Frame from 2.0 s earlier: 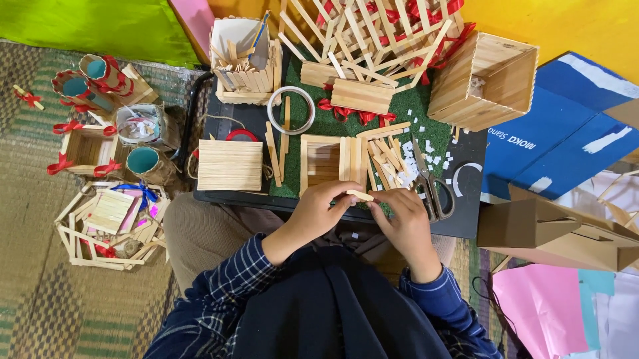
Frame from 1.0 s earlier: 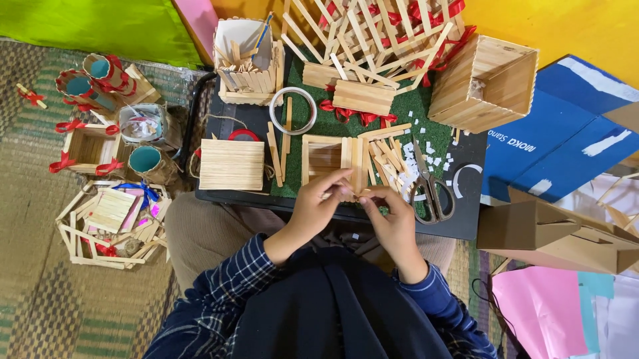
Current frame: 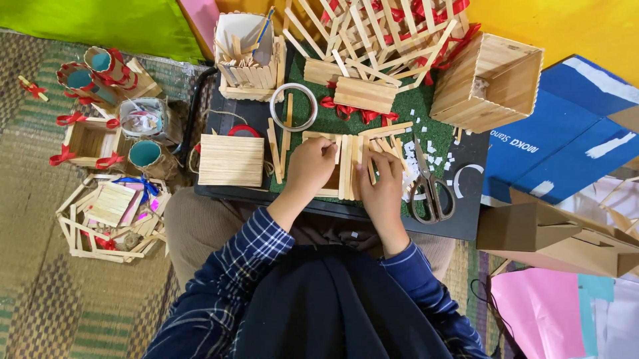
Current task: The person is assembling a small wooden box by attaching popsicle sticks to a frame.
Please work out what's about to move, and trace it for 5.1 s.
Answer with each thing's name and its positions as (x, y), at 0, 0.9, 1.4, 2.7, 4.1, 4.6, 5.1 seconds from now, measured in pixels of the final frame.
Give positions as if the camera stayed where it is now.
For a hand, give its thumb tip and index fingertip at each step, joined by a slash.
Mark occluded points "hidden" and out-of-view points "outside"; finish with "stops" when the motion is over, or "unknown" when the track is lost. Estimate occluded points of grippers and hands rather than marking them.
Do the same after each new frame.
short popsicle stick piece: (337, 153) (337, 144) (337, 144) (338, 141) (339, 140) (353, 152) (335, 154)
left hand: (335, 148)/(333, 150) (336, 143)/(335, 149) (334, 143)/(336, 149) (336, 142)/(334, 149) (337, 141)/(335, 147) (352, 149)/(357, 151) (336, 154)/(338, 124)
right hand: (360, 162)/(369, 153) (359, 162)/(359, 150) (359, 163)/(355, 150) (352, 149)/(342, 135) (351, 149)/(344, 133) (363, 162)/(363, 146) (372, 173)/(370, 168)

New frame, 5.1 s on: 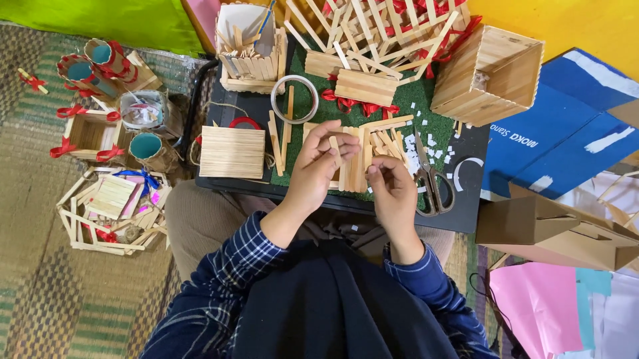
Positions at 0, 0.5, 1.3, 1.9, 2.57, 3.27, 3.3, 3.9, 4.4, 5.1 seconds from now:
short popsicle stick piece: (334, 149) (352, 161) (350, 157) (353, 164) (355, 170) (356, 171) (356, 171) (359, 167) (360, 177) (358, 177)
left hand: (336, 149)/(338, 119) (352, 162)/(358, 140) (355, 162)/(358, 142) (356, 166)/(352, 146) (357, 171)/(357, 156) (356, 174)/(356, 161) (357, 174)/(356, 161) (352, 166)/(354, 156) (350, 182)/(352, 166) (353, 179)/(357, 170)
right hand: (372, 168)/(370, 163) (363, 171)/(361, 165) (358, 171)/(361, 160) (361, 175)/(363, 166) (363, 178)/(365, 169) (365, 179)/(364, 170) (365, 178)/(365, 169) (370, 172)/(369, 165) (373, 180)/(371, 173) (369, 178)/(368, 173)

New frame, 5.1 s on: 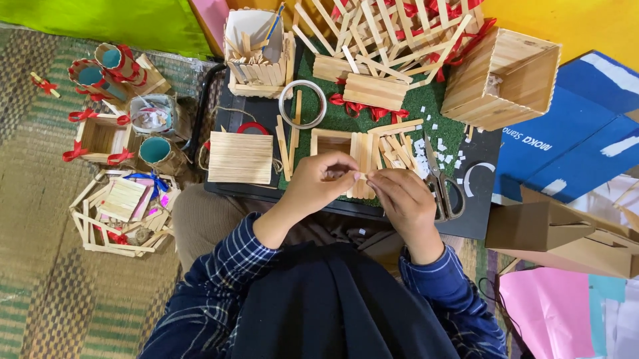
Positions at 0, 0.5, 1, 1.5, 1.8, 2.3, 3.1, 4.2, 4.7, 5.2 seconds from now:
short popsicle stick piece: (361, 177) (365, 156) (371, 151) (371, 144) (373, 140) (382, 127) (391, 145) (408, 152) (412, 151) (415, 156)
metal scissors: (437, 176) (431, 174) (436, 176) (450, 163) (445, 155) (449, 159) (417, 176) (418, 183) stops
left hand: (356, 178)/(360, 169) (354, 157)/(356, 162) (361, 152)/(364, 159) (368, 145)/(371, 151) (369, 141)/(372, 146) (376, 130)/(380, 134) (387, 146)/(389, 152) (404, 154)/(402, 170) (409, 151)/(406, 166) (411, 160)/(407, 173)
right hand: (373, 178)/(371, 173) (428, 192)/(447, 190) (435, 196)/(451, 187) (441, 187)/(464, 179) (434, 171)/(458, 168) (425, 187)/(436, 167) (418, 226)/(398, 189) (415, 218)/(401, 204) (412, 207)/(402, 206) (417, 203)/(403, 201)

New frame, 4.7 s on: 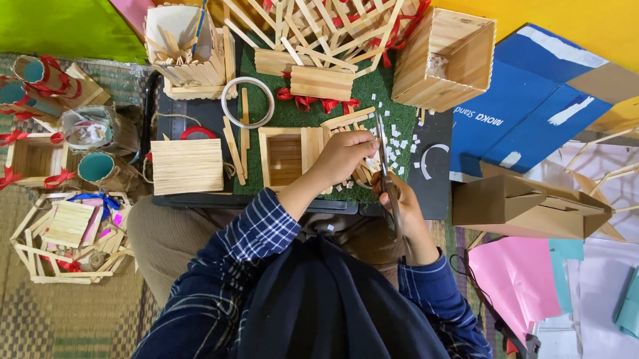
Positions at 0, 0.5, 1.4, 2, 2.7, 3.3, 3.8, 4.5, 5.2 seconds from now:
short popsicle stick piece: (376, 143) (380, 147) (382, 150) (377, 152) (335, 195) (320, 200) (309, 189) (302, 150) (307, 147)
metal scissors: (386, 174) (388, 174) (389, 176) (403, 160) (395, 158) stops
left hand: (374, 143)/(372, 158) (377, 152)/(374, 165) (381, 152)/(377, 165) (378, 155)/(379, 169) (331, 199)/(336, 209) (315, 206)/(320, 196) (301, 184)/(312, 183) (306, 149)/(291, 151) (308, 142)/(295, 140)
right hand: (383, 198)/(375, 197) (387, 193)/(375, 193) (386, 191)/(375, 192) (396, 182)/(417, 170) (351, 195)/(339, 192) (331, 197)/(326, 194) (331, 188)/(330, 184) (327, 159)/(328, 151) (310, 153)/(307, 141)

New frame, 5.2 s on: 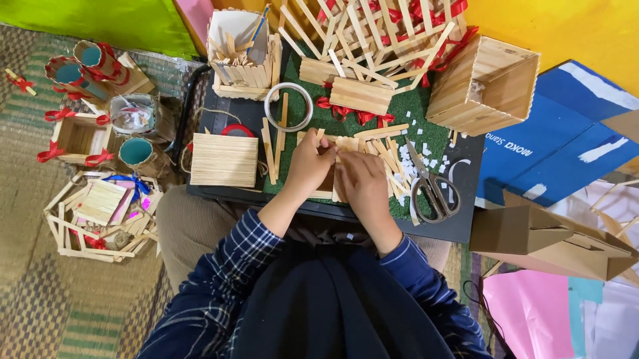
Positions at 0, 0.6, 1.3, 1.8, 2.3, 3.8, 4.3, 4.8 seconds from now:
short popsicle stick piece: (319, 136) (315, 138) (318, 137) hidden hidden hidden hidden (332, 160)
left hand: (337, 151)/(326, 147) (333, 150)/(321, 152) (331, 147)/(323, 149) (330, 147)/(323, 149) (329, 148)/(323, 149) (338, 150)/(326, 147) (336, 154)/(340, 159) (337, 167)/(338, 154)
right hand: (339, 162)/(339, 150) (341, 156)/(341, 154) (347, 153)/(342, 140) (347, 154)/(340, 136) (346, 156)/(337, 137) (338, 152)/(334, 137) (341, 158)/(334, 136) (361, 164)/(357, 146)

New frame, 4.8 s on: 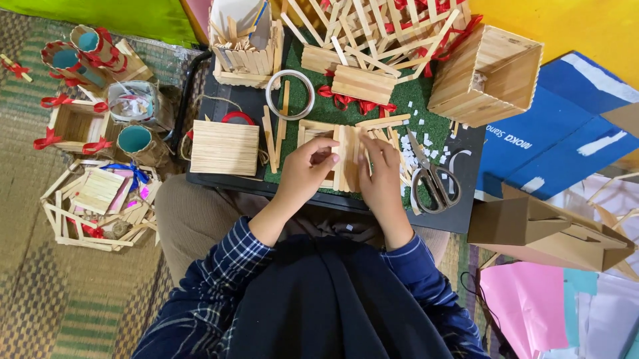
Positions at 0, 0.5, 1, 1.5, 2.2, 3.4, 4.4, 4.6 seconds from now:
short popsicle stick piece: (334, 151) (332, 167) (328, 167) (332, 169) (333, 170) (337, 175) stops
left hand: (340, 158)/(340, 144) (333, 174)/(334, 165) (329, 166)/(333, 155) (333, 162)/(337, 155) (333, 163)/(336, 155) (337, 168)/(339, 161) stops
right hand: (363, 155)/(360, 137) (352, 167)/(350, 151) (353, 167)/(350, 151) (353, 167)/(350, 150) (345, 181)/(339, 174) (341, 185)/(344, 172) stops

